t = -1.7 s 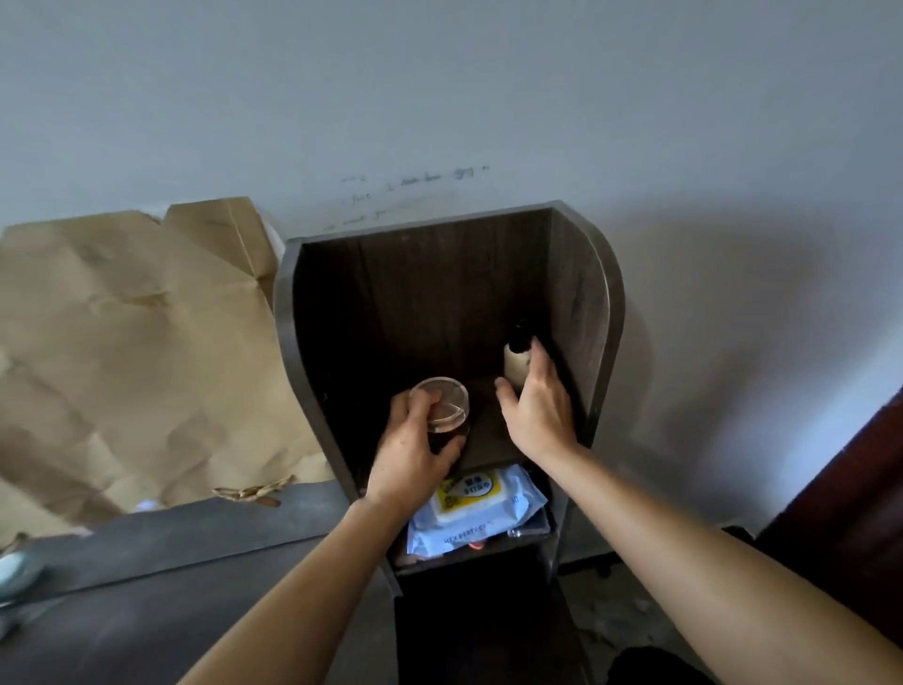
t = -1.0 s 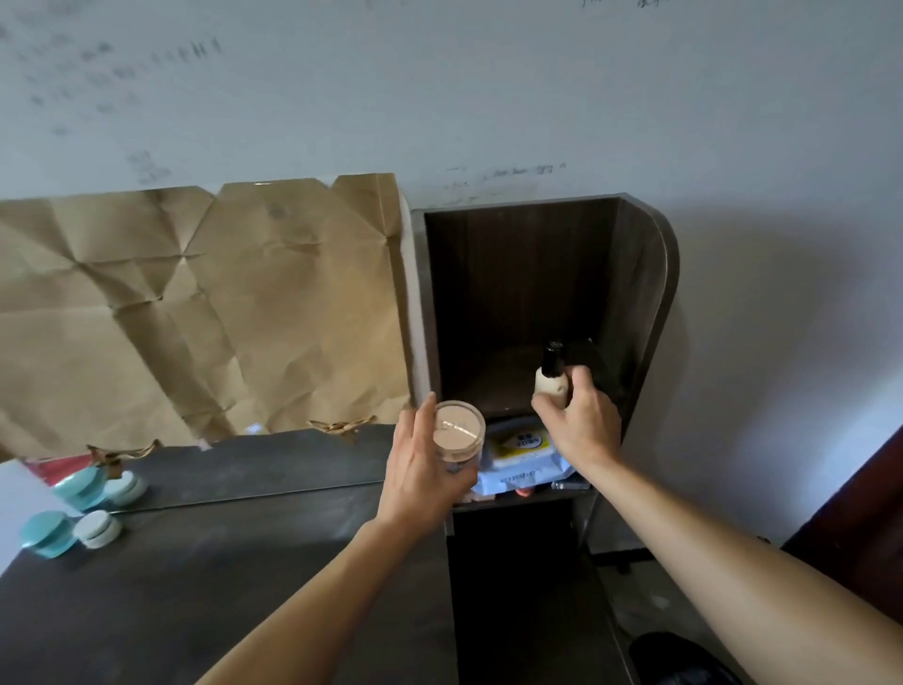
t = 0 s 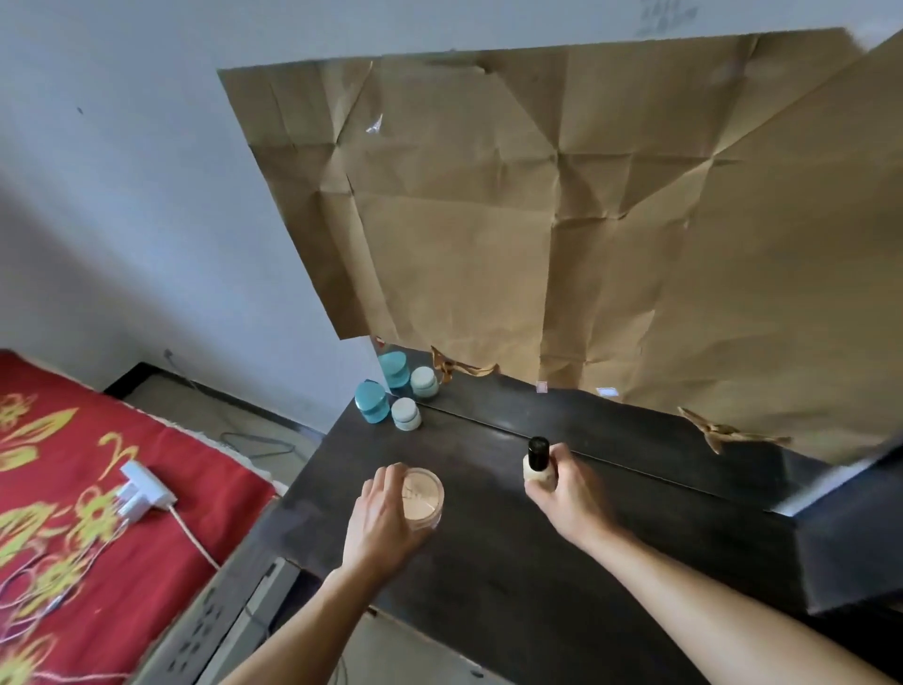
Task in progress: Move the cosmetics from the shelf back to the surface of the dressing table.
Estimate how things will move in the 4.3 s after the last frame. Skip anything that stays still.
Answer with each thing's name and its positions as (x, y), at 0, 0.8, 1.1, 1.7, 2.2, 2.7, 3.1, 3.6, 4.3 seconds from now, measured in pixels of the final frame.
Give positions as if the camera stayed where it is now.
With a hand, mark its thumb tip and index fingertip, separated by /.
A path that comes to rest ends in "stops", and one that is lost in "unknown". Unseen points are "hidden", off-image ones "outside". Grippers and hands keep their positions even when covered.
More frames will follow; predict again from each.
round clear powder jar: (419, 499) (382, 441) stops
foundation bottle with black cap: (539, 465) (439, 418) stops
left hand: (442, 517)/(414, 466) (377, 455)/(382, 414) (372, 457)/(378, 417) (479, 531)/(480, 525) outside outside outside outside outside/(820, 649)
right hand: (530, 476)/(546, 473) (431, 423)/(443, 415) (433, 428)/(451, 409) (589, 587)/(600, 573) outside outside outside outside outside

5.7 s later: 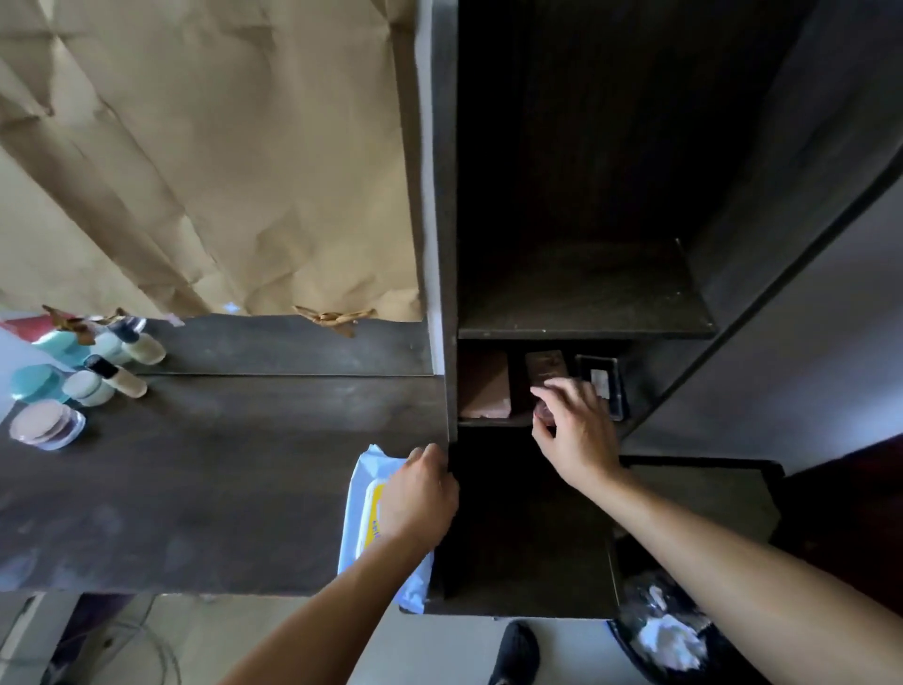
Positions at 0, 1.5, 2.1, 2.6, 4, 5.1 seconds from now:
small round red pot: (543, 412) hidden (106, 585) (64, 497) (111, 423) (111, 423)
clear rectangular case: (601, 386) (548, 445) (252, 497) (184, 421) (168, 400) (168, 400)
left hand: (444, 472)/(441, 466) (427, 502)/(427, 487) (102, 599)/(97, 583) (54, 506)/(49, 499) (145, 438)/(155, 435) (496, 442)/(505, 398)
right hand: (539, 425)/(537, 394) (549, 475)/(551, 446) (263, 529)/(251, 502) (189, 455)/(179, 428) (232, 474)/(235, 454) (564, 536)/(572, 516)

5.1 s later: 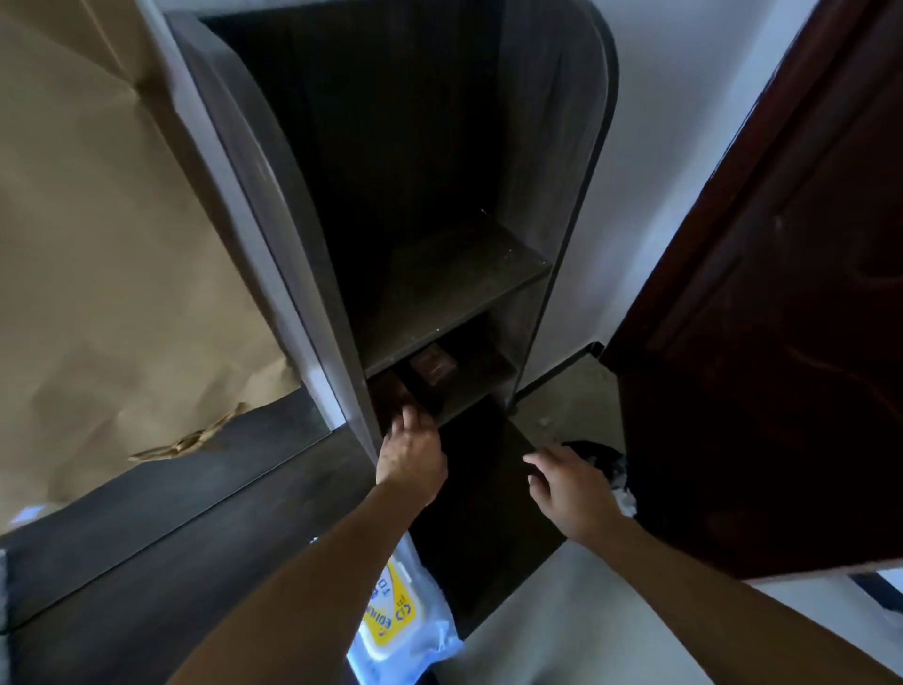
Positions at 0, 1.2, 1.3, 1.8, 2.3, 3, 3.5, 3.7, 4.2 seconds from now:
flat pink rectangular palette: (391, 397) (412, 408) (410, 409) (430, 447) outside outside outside outside outside
small square pink compact: (433, 364) (460, 376) (466, 381) (488, 422) (382, 598) (81, 673) outside outside outside
left hand: (437, 449)/(421, 407) (437, 419)/(412, 433) (435, 424)/(410, 439) (431, 462)/(426, 462) outside outside outside outside outside
right hand: (533, 484)/(528, 465) (467, 399)/(454, 374) (476, 402)/(458, 376) (493, 448)/(476, 407) (377, 623)/(370, 575) outside/(89, 651) (37, 679)/(19, 650) (47, 675)/(27, 651) (88, 644)/(82, 623)

